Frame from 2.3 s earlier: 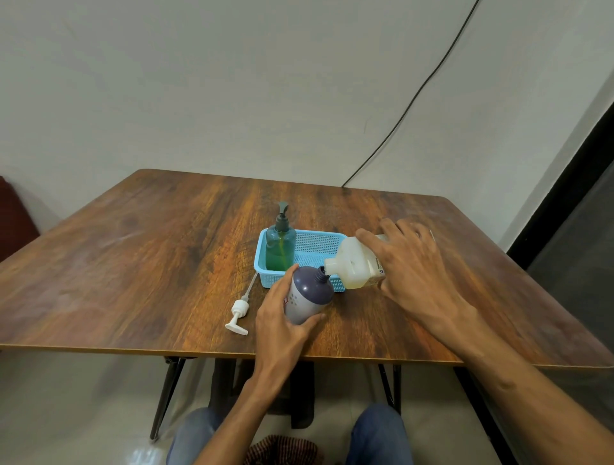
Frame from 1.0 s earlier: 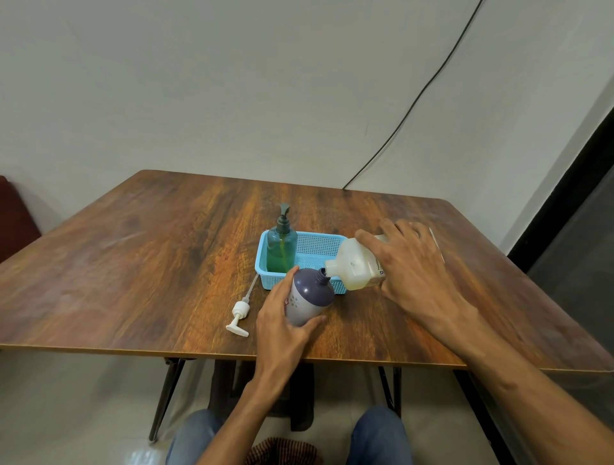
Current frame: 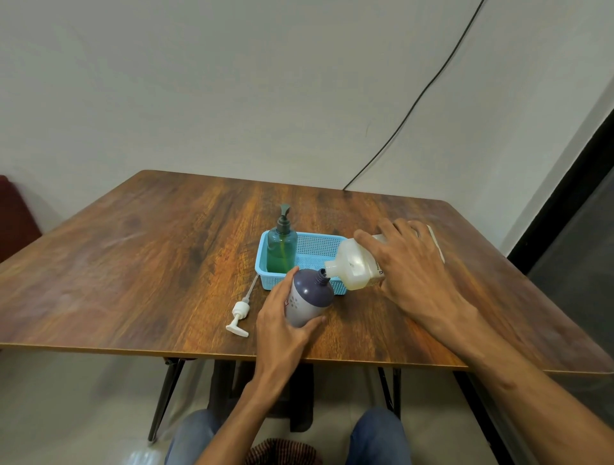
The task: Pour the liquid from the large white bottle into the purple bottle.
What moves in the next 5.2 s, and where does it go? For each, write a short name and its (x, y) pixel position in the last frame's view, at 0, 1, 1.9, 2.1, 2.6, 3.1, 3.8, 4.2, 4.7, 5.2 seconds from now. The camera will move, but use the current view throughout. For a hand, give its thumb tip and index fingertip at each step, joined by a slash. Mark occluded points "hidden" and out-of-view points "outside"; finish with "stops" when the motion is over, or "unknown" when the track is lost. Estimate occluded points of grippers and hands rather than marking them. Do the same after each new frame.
large white bottle: (376, 259) (375, 256) (375, 254) (374, 254) (374, 251) (374, 249) stops
right hand: (377, 287)/(362, 238) (379, 286)/(362, 238) (376, 280)/(357, 233) (375, 280)/(356, 234) (382, 280)/(359, 235) (382, 278)/(360, 234) (383, 272)/(358, 232) (380, 270)/(356, 231) (385, 271)/(358, 233) (378, 265)/(353, 228)

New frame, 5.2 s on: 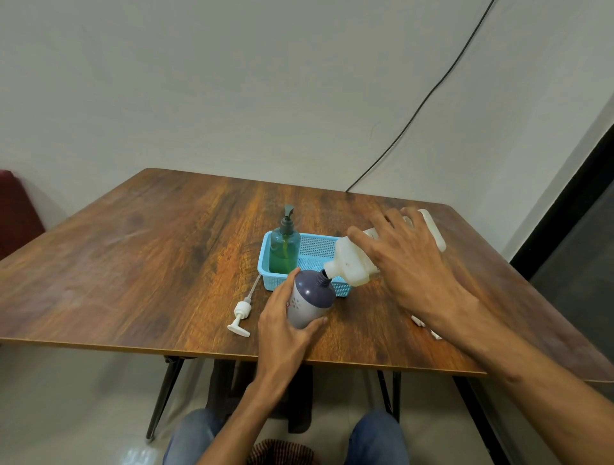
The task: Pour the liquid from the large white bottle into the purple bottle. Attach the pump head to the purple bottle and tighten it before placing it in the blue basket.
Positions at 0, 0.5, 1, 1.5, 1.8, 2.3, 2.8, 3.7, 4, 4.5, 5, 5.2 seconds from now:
large white bottle: (378, 251) (374, 266) (374, 292) stops
purple bottle: (311, 298) (307, 297) (297, 295) (293, 299) (293, 304) stops
white pump head: (243, 310) (243, 310) (243, 310) (243, 310) (243, 311) (243, 313) (240, 302) (286, 199) (294, 235) (300, 260) (299, 266) (300, 265)
left hand: (331, 318)/(297, 269) (330, 314)/(294, 268) (322, 314)/(285, 270) (320, 317)/(280, 273) (300, 321)/(264, 268) (231, 328)/(261, 300) (240, 303)/(249, 289) (287, 189)/(286, 190) (298, 225)/(298, 225) (307, 260)/(302, 254) (296, 266)/(306, 265) (307, 268)/(303, 264)
right hand: (383, 270)/(359, 232) (381, 293)/(374, 240) (347, 301)/(384, 271) (348, 308)/(396, 272) (356, 314)/(398, 298) (271, 333)/(313, 282) (272, 328)/(311, 280) stops

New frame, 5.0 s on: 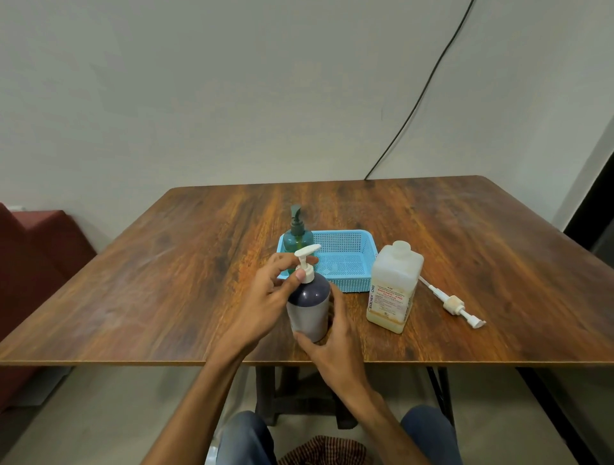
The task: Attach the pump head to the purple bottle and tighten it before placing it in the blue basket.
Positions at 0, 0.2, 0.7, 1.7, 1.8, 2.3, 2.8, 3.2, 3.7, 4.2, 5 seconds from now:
purple bottle: (309, 307) (309, 307) (309, 307) (310, 307) (310, 307) (310, 307) (310, 308) (311, 308) (312, 308) (308, 308) (336, 239)
white pump head: (305, 268) (306, 267) (306, 268) (305, 269) (306, 270) (306, 270) (305, 270) (306, 270) (306, 269) (306, 268) (338, 208)
left hand: (303, 269)/(314, 266) (314, 269)/(311, 265) (309, 273)/(305, 256) (320, 268)/(311, 259) (332, 279)/(315, 259) (309, 278)/(308, 260) (310, 275)/(308, 259) (313, 274)/(302, 257) (312, 276)/(304, 260) (313, 284)/(299, 256) (275, 268)/(266, 249)
right hand: (291, 328)/(327, 280) (292, 330)/(328, 280) (292, 330)/(328, 280) (293, 330)/(326, 280) (293, 330)/(327, 277) (292, 330)/(326, 280) (291, 330)/(326, 280) (293, 331)/(325, 281) (293, 331)/(325, 281) (281, 316)/(317, 280) (314, 248)/(350, 215)

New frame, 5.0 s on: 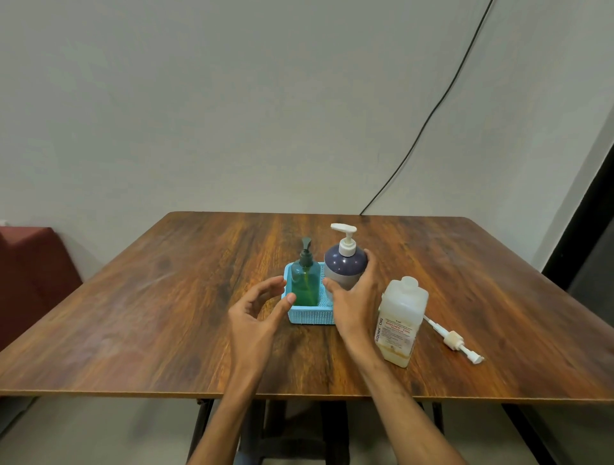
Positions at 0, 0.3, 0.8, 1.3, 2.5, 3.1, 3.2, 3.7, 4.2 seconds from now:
purple bottle: (344, 272) (348, 275) (345, 283) (346, 284) (347, 285) (344, 254) (342, 245) (334, 228) (330, 228)
white pump head: (347, 243) (352, 247) (346, 255) (349, 256) (348, 258) (346, 227) (344, 219) (336, 207) (331, 206)
blue plastic basket: (331, 293) (331, 293) (331, 293) (331, 293) (332, 295) (331, 263) (329, 254) (323, 235) (320, 236)
green pump bottle: (305, 281) (305, 281) (305, 281) (305, 281) (305, 281) (308, 245) (308, 236) (307, 219) (304, 220)
left hand: (292, 298)/(284, 279) (290, 296)/(285, 280) (292, 294)/(290, 279) (293, 296)/(290, 281) (289, 288)/(289, 285) (288, 256)/(286, 261) (288, 248)/(287, 252) (289, 228)/(289, 231) (288, 229)/(287, 233)
right hand: (325, 280)/(360, 250) (330, 281)/(361, 256) (329, 287)/(357, 264) (329, 290)/(361, 266) (368, 289)/(371, 289) (365, 257)/(366, 256) (361, 249)/(363, 248) (351, 233)/(355, 230) (345, 231)/(351, 233)

